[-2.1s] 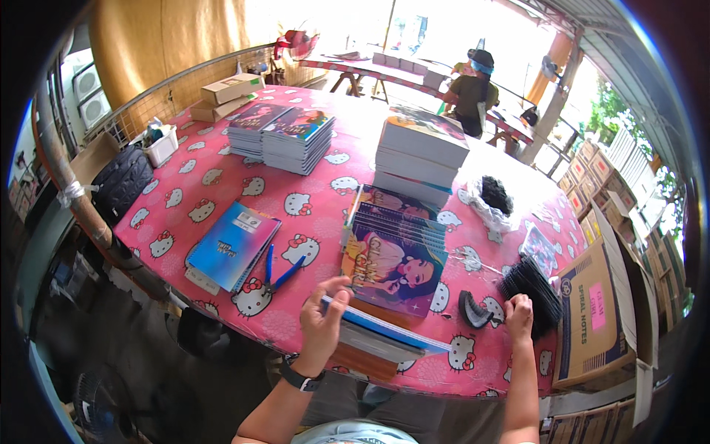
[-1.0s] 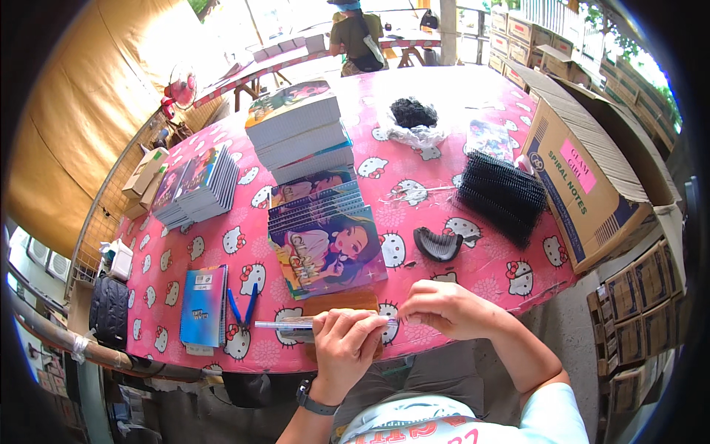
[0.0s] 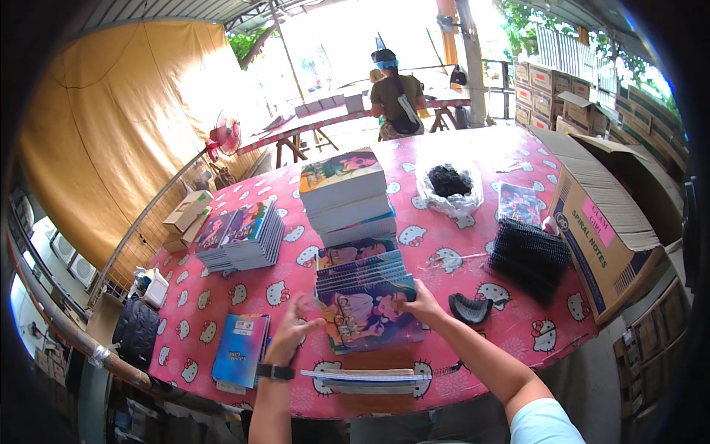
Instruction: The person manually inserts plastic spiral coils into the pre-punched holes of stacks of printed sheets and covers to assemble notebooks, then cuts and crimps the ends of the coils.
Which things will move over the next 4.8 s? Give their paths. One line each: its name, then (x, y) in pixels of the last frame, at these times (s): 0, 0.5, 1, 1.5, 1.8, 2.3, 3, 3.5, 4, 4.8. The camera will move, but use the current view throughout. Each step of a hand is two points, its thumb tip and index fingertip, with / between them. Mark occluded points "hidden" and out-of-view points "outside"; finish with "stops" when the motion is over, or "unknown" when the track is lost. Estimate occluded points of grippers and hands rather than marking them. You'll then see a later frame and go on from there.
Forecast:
blue and pink notebook: hidden hidden hidden (346, 228) (362, 305) (368, 313) (364, 303) (368, 318) stops
stack of unbound punched notebooks: (366, 305) (370, 319) (353, 280) (350, 207) (361, 281) (368, 299) (363, 292) (366, 304) stops
left hand: (326, 320)/(304, 293) (346, 344)/(323, 311) (340, 301)/(317, 285) (397, 294)/(390, 247) (329, 287)/(304, 256) (345, 324)/(323, 291) (348, 329)/(331, 307) (344, 345)/(325, 316) (295, 385)/(286, 355) (425, 385)/(422, 376)
right hand: (392, 303)/(401, 283) (409, 338)/(413, 305) (408, 291)/(419, 270) (388, 228)/(395, 205) (391, 278)/(392, 252) (411, 303)/(411, 267) (397, 315)/(405, 276) (406, 322)/(416, 283) (461, 358)/(457, 334) (468, 324)/(480, 300)

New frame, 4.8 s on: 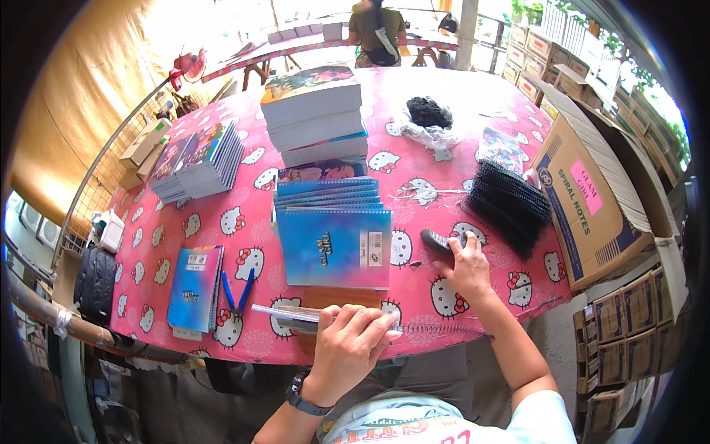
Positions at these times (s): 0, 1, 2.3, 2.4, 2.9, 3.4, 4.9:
blue and pink notebook: (322, 321) (310, 318) (282, 333) (298, 325) (307, 327) (306, 327) (317, 363)
black curved rubber pad: (442, 244) (394, 297) (354, 300) (336, 283) (338, 279) (316, 281) (416, 275)
black spiral coil: (442, 330) (415, 336) (379, 336) (357, 332) (339, 322) (309, 325) (329, 355)
left hand: (396, 333)/(393, 323) (380, 329)/(364, 303) (319, 317)/(252, 293) (325, 318)/(265, 292) (330, 312)/(278, 286) (327, 312)/(279, 287) (363, 316)/(358, 309)
right hand: (439, 265)/(453, 239) (424, 310)/(403, 292) (367, 300)/(355, 287) (370, 295)/(352, 284) (347, 287)/(338, 278) (324, 287)/(313, 283) (364, 332)/(373, 311)

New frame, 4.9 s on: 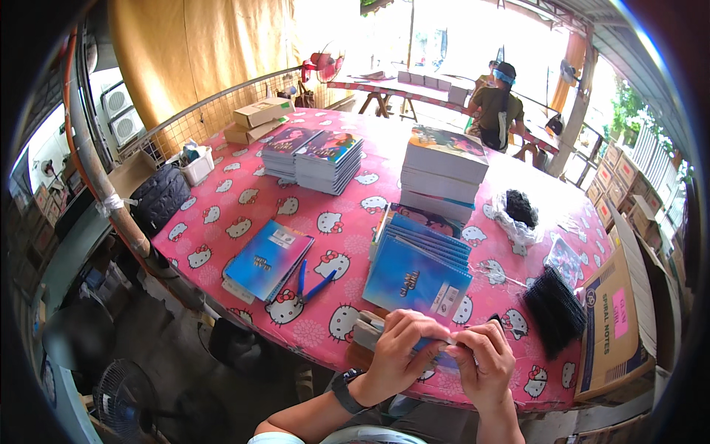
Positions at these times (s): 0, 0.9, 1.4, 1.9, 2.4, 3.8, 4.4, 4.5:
blue and pink notebook: (433, 349) (272, 253) stops
blue and pink notebook: (415, 282) (415, 282) (412, 287) (440, 294) (414, 349) (409, 330) stops
black spiral coil: (453, 342) (296, 263) stops
left hand: (440, 341)/(442, 333) (311, 257)/(311, 233) (327, 292)/(316, 269) (379, 286)/(367, 258) (361, 326)/(354, 305) (440, 371)/(433, 351) (426, 365)/(427, 359) (429, 366)/(430, 360)
right hand: (437, 352)/(454, 337) (480, 339)/(488, 327) (443, 302)/(451, 298) (479, 308)/(489, 300) (438, 378)/(445, 360) (452, 370)/(452, 355) (440, 383)/(437, 363) (440, 381)/(441, 357)

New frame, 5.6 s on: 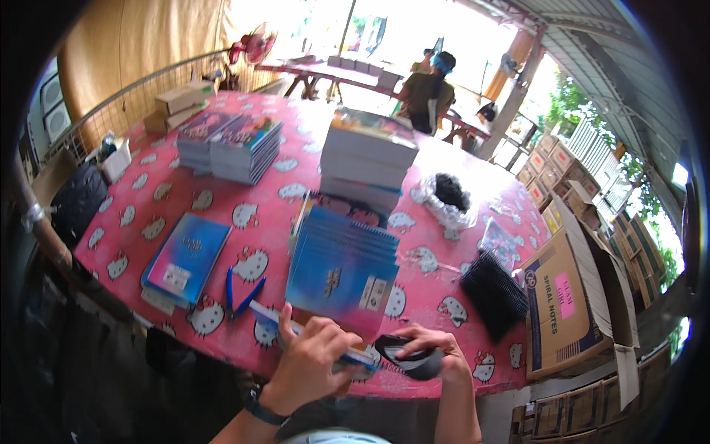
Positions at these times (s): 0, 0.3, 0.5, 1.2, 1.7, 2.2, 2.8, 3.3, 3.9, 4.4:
blue and pink notebook: (313, 336) (309, 335) (310, 333) (331, 344) (328, 330) (338, 331) (334, 333) (370, 351) (380, 363) (239, 255)
black curved rubber pad: (410, 356) (388, 347) (383, 355) (355, 333) (339, 311) (323, 294) (348, 285) (433, 324) stops
black spiral coil: (399, 375) (407, 375) (402, 373) (403, 363) (374, 342) (365, 334) (346, 330) (395, 349) (398, 355) (211, 214)
left hand: (366, 365)/(361, 345) (357, 366)/(354, 334) (356, 363)/(352, 327) (341, 351)/(322, 327) (315, 336)/(252, 293) (313, 335)/(264, 297) (298, 329)/(266, 298) (372, 352)/(375, 334) (385, 364)/(390, 351) (167, 264)/(175, 260)
right hand: (428, 355)/(397, 345) (400, 364)/(387, 341) (415, 367)/(387, 343) (382, 337)/(364, 326) (353, 329)/(343, 315) (332, 305)/(326, 297) (351, 303)/(355, 278) (400, 353)/(410, 330) (381, 370)/(401, 355) (449, 294)/(463, 268)

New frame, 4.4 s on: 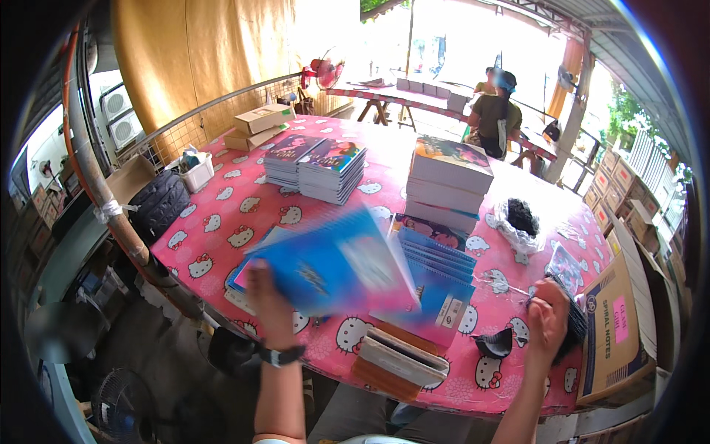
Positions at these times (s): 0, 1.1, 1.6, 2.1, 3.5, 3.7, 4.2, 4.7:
blue and pink notebook: (333, 266) (275, 263) stops
blue and pink notebook: (435, 302) (434, 340) (411, 366) (387, 350) (383, 343) (384, 343) (389, 346) (394, 345)
black spiral coil: (311, 228) (299, 272) stops
black spiral coil: hidden hidden hidden hidden (471, 376) (472, 378) (468, 396) (481, 394)
left hand: (268, 267)/(275, 264) (386, 326)/(386, 311) (361, 339)/(364, 323) (344, 308)/(348, 304) (436, 372)/(443, 367) (438, 373)/(444, 368) (454, 376)/(457, 369) (459, 375)/(457, 366)
right hand: (520, 310)/(533, 288) (463, 375)/(468, 364) (434, 388)/(435, 377) (541, 326)/(548, 320) (463, 377)/(461, 369) (462, 378)/(459, 369) (480, 366)/(490, 337) (485, 353)/(488, 337)

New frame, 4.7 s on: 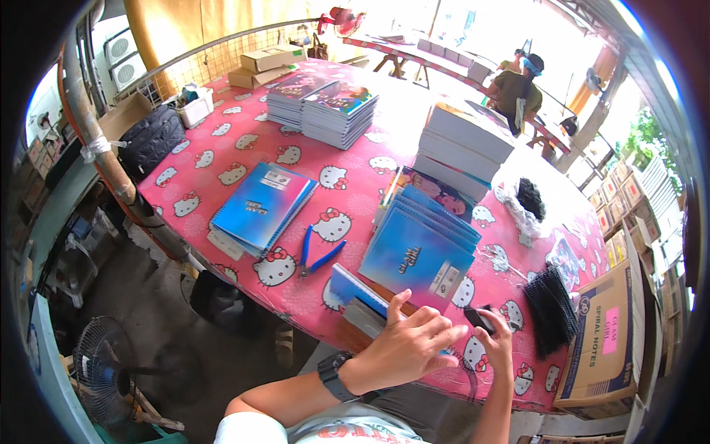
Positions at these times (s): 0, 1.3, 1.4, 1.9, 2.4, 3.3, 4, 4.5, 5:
blue and pink notebook: (383, 309) (384, 316) (400, 320) (407, 322) (404, 321) (411, 322) (450, 364) (413, 303) (221, 182)
black curved rubber pad: (479, 320) (431, 325) (445, 313) (447, 319) (417, 296) (445, 290) (497, 327) stops
black spiral coil: (470, 379) (455, 367) (452, 354) (447, 344) (434, 334) (422, 324) (477, 372) (425, 286) (221, 155)
left hand: (450, 354)/(449, 344) (370, 305)/(337, 250) (374, 310)/(348, 260) (382, 309)/(354, 266) (382, 306)/(357, 264) (368, 299)/(360, 272) (451, 365)/(458, 356) (341, 272)/(339, 256) (174, 171)/(175, 168)
right hand: (476, 331)/(481, 314) (453, 341)/(435, 324) (443, 327)/(439, 310) (451, 320)/(431, 308) (430, 299)/(416, 289) (435, 310)/(448, 286) (449, 371)/(472, 358) (503, 362)/(538, 316) (494, 319)/(495, 314)

